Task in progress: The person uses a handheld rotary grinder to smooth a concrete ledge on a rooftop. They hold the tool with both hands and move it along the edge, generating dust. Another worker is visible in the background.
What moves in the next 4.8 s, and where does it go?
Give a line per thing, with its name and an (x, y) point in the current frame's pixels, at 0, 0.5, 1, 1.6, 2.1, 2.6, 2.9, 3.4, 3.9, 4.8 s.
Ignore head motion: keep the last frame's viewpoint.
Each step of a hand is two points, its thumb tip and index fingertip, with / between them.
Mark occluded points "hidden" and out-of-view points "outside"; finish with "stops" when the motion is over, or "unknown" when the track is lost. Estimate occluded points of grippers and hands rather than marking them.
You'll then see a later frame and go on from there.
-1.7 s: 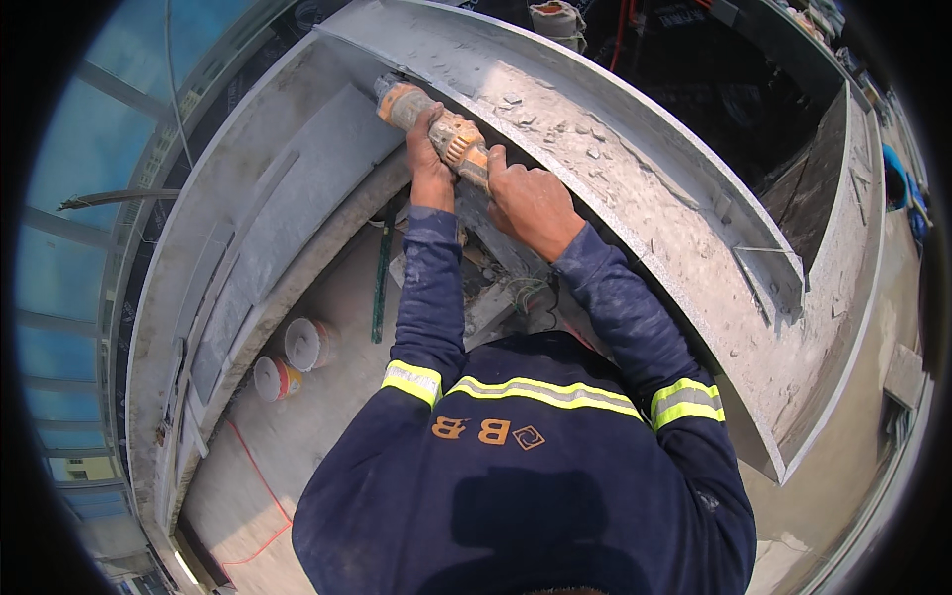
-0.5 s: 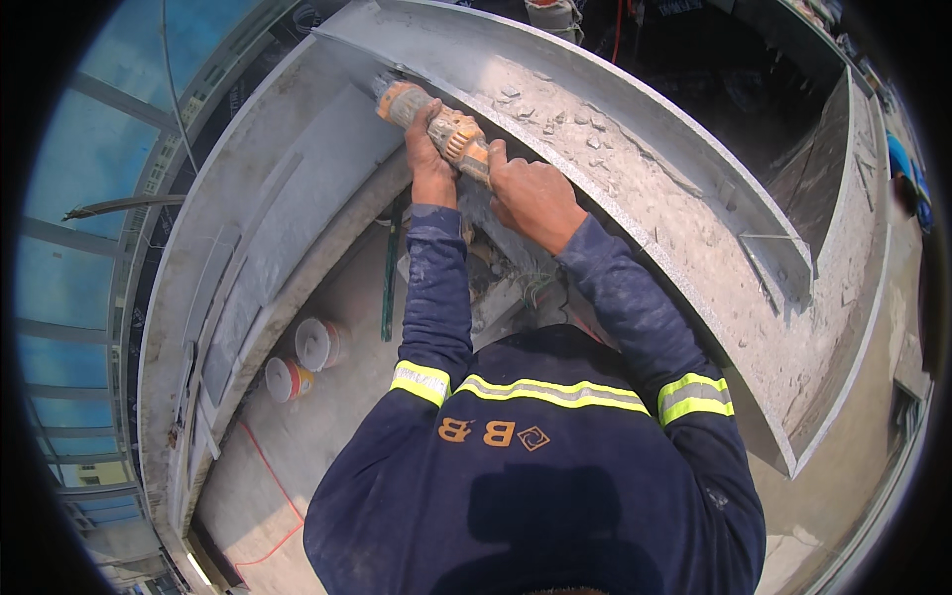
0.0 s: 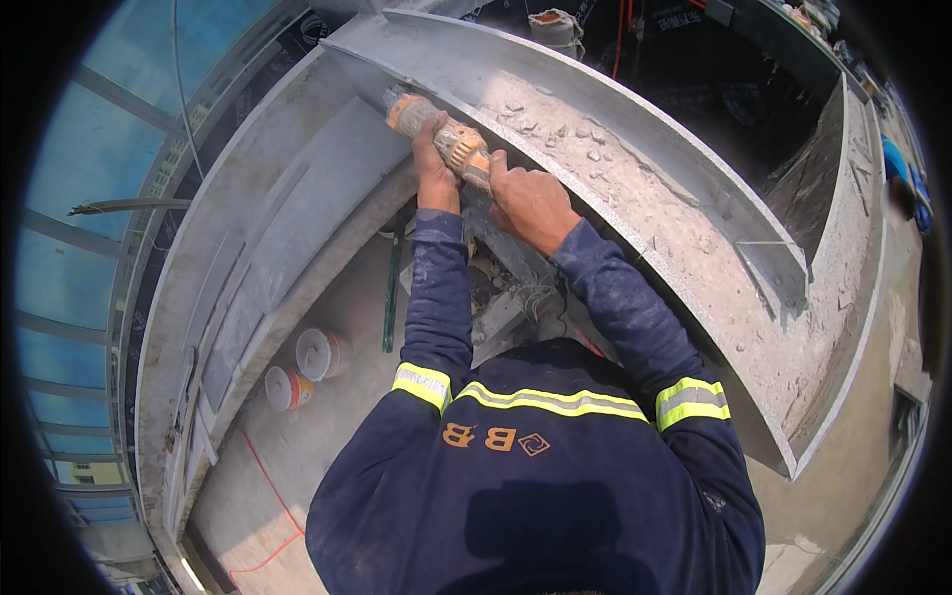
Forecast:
right hand: (507, 198)/(509, 154) (512, 207)/(513, 160) (521, 208)/(521, 165) (511, 201)/(512, 158) (516, 207)/(517, 161) (525, 214)/(523, 169) (523, 213)/(522, 166) (512, 200)/(511, 158) (522, 211)/(522, 168) (515, 202)/(515, 161)

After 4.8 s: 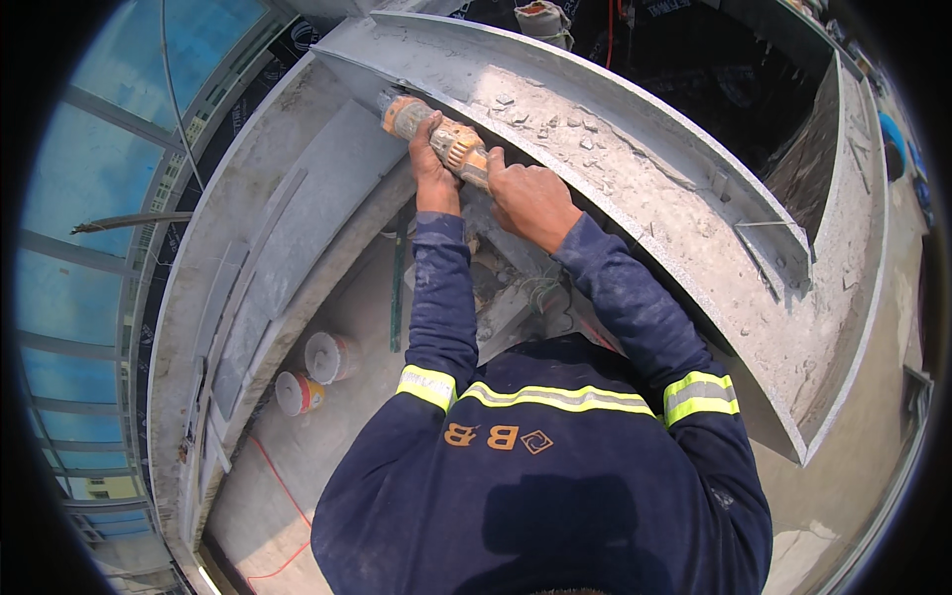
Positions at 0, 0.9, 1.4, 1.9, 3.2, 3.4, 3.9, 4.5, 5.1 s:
right hand: (510, 195)/(507, 154) (523, 216)/(522, 165) (512, 208)/(511, 156) (508, 201)/(508, 149) (521, 219)/(524, 163) (518, 212)/(518, 156) (513, 208)/(514, 151) (525, 213)/(523, 161) (520, 217)/(522, 164)

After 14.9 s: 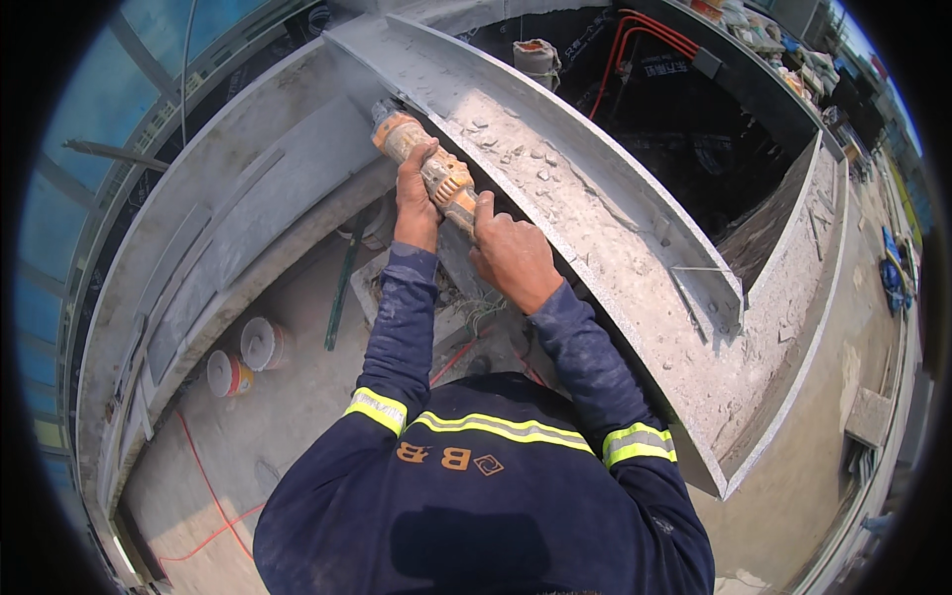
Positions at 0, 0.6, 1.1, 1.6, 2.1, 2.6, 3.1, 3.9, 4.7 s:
right hand: (482, 248)/(493, 195) (470, 231)/(484, 183) (488, 240)/(495, 198) (483, 231)/(488, 191) (484, 249)/(496, 198) (484, 239)/(491, 193) (478, 237)/(489, 190) (485, 239)/(491, 195) (485, 253)/(497, 200)

